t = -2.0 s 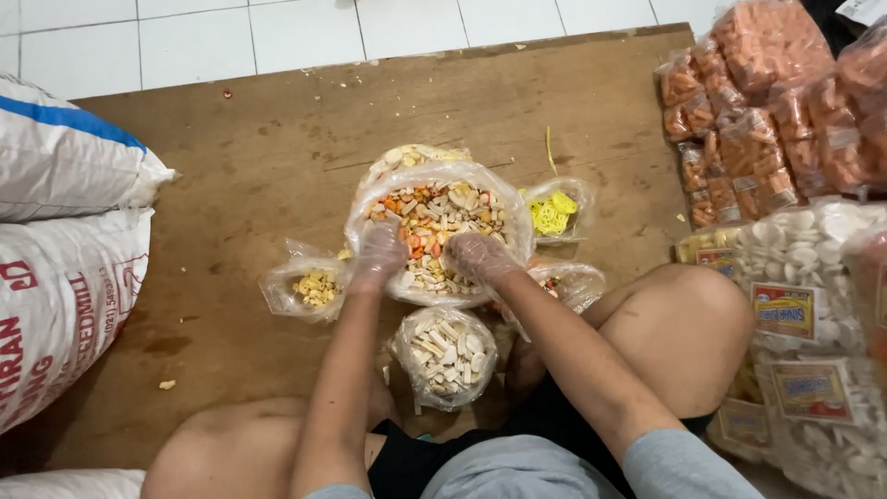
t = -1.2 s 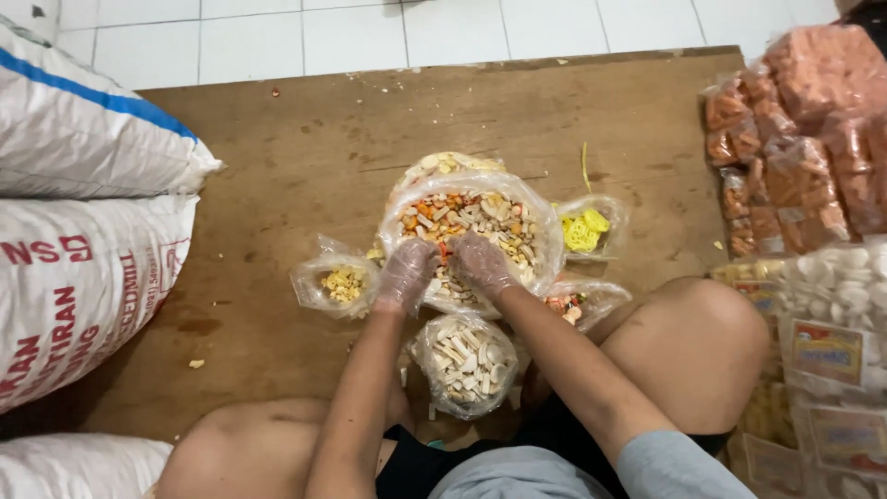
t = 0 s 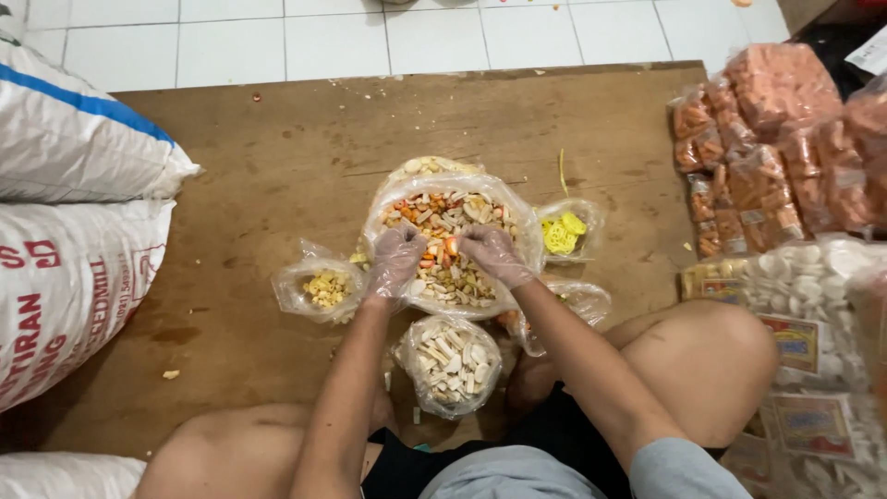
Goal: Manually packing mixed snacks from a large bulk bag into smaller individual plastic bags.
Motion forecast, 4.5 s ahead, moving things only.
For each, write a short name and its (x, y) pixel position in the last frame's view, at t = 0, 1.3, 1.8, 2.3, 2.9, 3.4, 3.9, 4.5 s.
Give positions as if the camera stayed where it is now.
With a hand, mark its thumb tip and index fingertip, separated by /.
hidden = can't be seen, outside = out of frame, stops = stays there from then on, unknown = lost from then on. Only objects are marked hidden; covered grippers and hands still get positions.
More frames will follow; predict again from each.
small clear plastic bag of orange snacks: (571, 305) (550, 314) (553, 307) (551, 311) (555, 316) (557, 315) (569, 303) (569, 303)
left hand: (429, 242)/(427, 242) (523, 267)/(525, 272) (495, 246)/(497, 250) (494, 243)/(495, 249) (503, 254)/(503, 257) (467, 263)/(462, 263) (413, 262)/(408, 249) (426, 265)/(424, 262)
right hand: (453, 244)/(456, 244) (567, 309)/(571, 317) (534, 324)/(544, 317) (537, 342)/(549, 329) (535, 329)/(538, 316) (563, 343)/(551, 331) (482, 259)/(476, 253) (451, 268)/(455, 267)

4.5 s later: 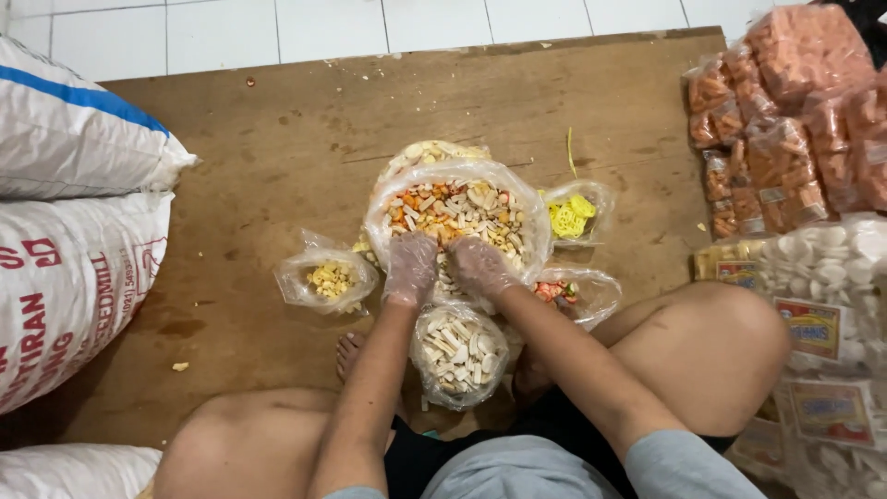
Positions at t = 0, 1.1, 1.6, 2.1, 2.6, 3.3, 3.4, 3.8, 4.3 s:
left hand: (426, 260)/(425, 257) (549, 283)/(550, 276) (561, 285)/(561, 276) (443, 263)/(444, 231) (436, 255)/(437, 255) (552, 288)/(551, 288) (560, 297)/(557, 297) (552, 290)/(555, 286) (424, 245)/(426, 239)
right hand: (452, 264)/(456, 263) (564, 264)/(574, 275) (579, 291)/(568, 282) (480, 245)/(478, 239) (474, 256)/(477, 258) (561, 267)/(558, 268) (562, 284)/(564, 287) (545, 281)/(561, 295) (463, 262)/(461, 252)

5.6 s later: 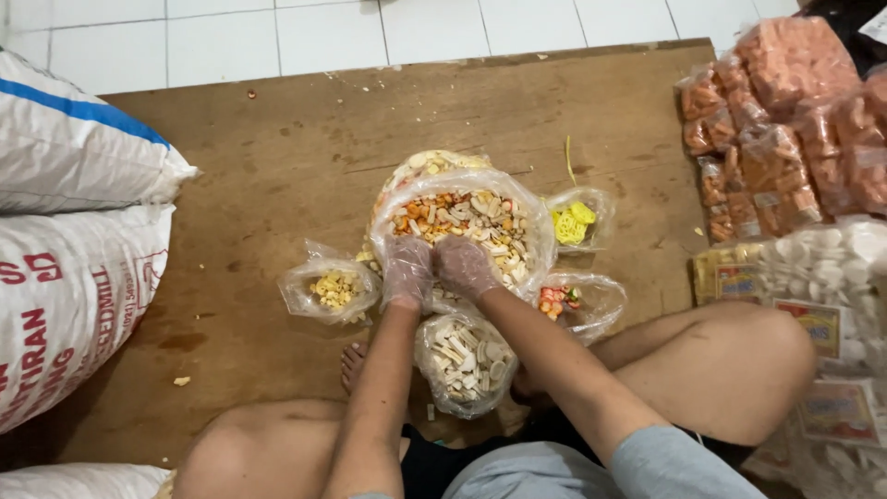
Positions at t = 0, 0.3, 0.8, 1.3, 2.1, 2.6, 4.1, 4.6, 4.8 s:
round orange snack piece: hidden hidden hidden hidden hidden hidden (515, 232) (506, 246) (492, 258)
left hand: (420, 264)/(415, 251) (448, 258)/(441, 265) (546, 294)/(535, 303) (563, 294)/(555, 297) (442, 246)/(421, 216) (412, 236)/(398, 205) (432, 254)/(436, 241) (437, 241)/(444, 227) (448, 255)/(444, 233)
right hand: (431, 258)/(442, 254) (451, 248)/(459, 250) (588, 289)/(582, 296) (588, 290)/(591, 296) (442, 249)/(439, 232) (412, 217)/(414, 217) (510, 243)/(507, 231) (503, 261)/(503, 251) (493, 274)/(489, 263)

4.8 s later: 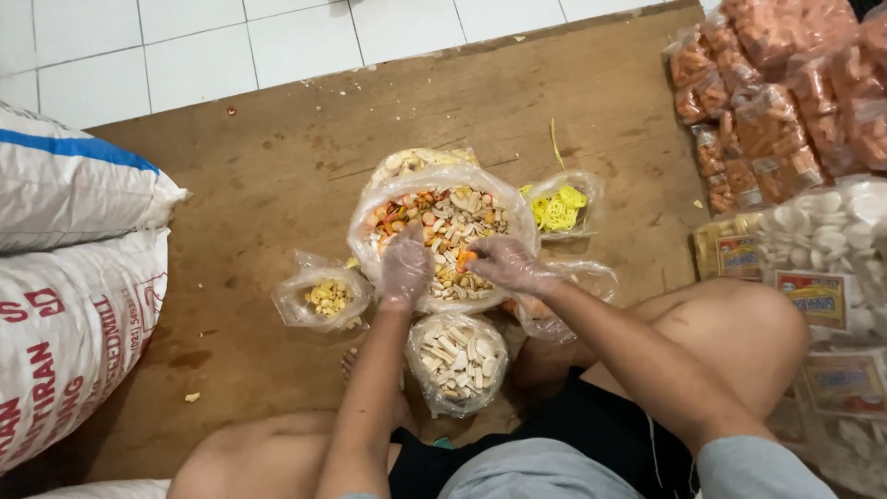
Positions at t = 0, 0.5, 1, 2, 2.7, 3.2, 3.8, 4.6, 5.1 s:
round orange snack piece: (467, 258) (475, 257) (492, 239) (522, 267) (561, 290) hidden hidden hidden hidden
left hand: (427, 258)/(422, 236) (433, 249)/(430, 251) (433, 230)/(436, 223) (499, 264)/(500, 252) (569, 314)/(574, 297) (573, 312)/(566, 281) (443, 266)/(435, 262) (427, 281)/(427, 288) (490, 269)/(495, 265)
right hand: (468, 275)/(466, 264) (479, 267)/(477, 257) (492, 247)/(488, 237) (529, 273)/(519, 261) (580, 300)/(577, 301) (573, 308)/(587, 304) (514, 268)/(532, 267) (433, 259)/(439, 256) (502, 232)/(505, 232)

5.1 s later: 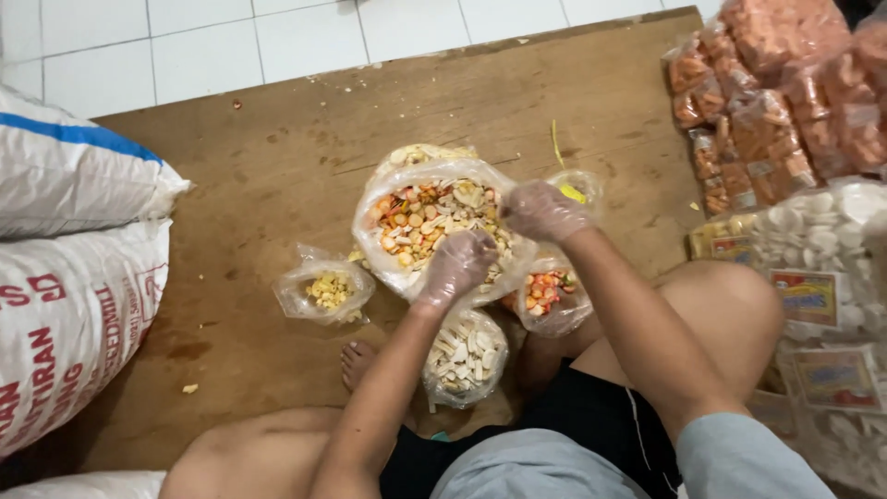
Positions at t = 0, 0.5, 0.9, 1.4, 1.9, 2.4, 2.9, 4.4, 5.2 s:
left hand: (494, 258)/(498, 255) (568, 313)/(559, 298) (435, 240)/(437, 246) (396, 252)/(389, 245) (403, 255)/(406, 254) (398, 250)/(408, 251) (496, 271)/(490, 261) (438, 260)/(420, 240) (441, 253)/(417, 240)
right hand: (505, 224)/(508, 224) (583, 294)/(583, 282) (559, 289)/(561, 274) (502, 254)/(503, 258) (440, 238)/(430, 223) (417, 229)/(415, 221) (482, 240)/(480, 232) (455, 262)/(457, 263) (477, 226)/(475, 221)

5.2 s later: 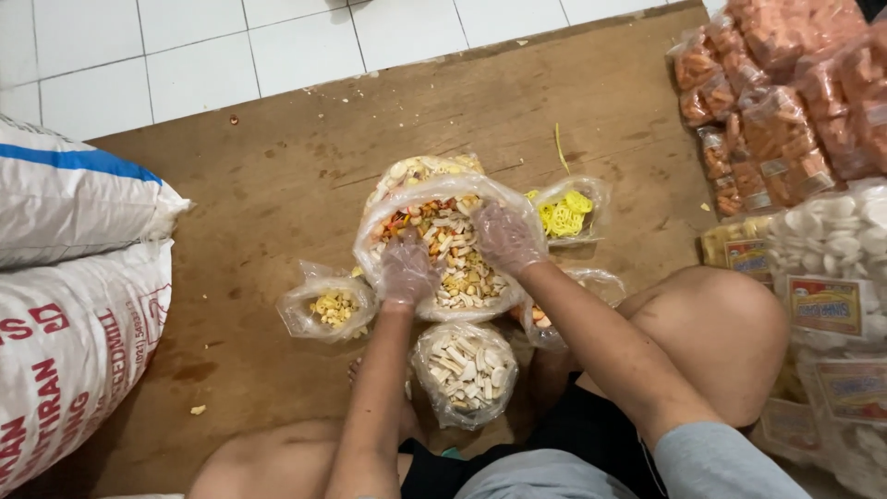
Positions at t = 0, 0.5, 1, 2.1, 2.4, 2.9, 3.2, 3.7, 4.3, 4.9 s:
left hand: (446, 267)/(421, 253) (445, 268)/(421, 246) (444, 264)/(414, 240) (422, 289)/(413, 263) (421, 290)/(409, 263) (421, 272)/(406, 254) (470, 261)/(465, 243) (569, 323)/(561, 323) (456, 264)/(455, 270) (435, 266)/(428, 255)
right hand: (483, 237)/(480, 231) (484, 206)/(487, 217) (497, 196)/(492, 212) (427, 250)/(412, 227) (415, 255)/(396, 242) (422, 247)/(414, 239) (477, 221)/(490, 226) (571, 281)/(577, 295) (523, 287)/(526, 281) (494, 264)/(501, 268)

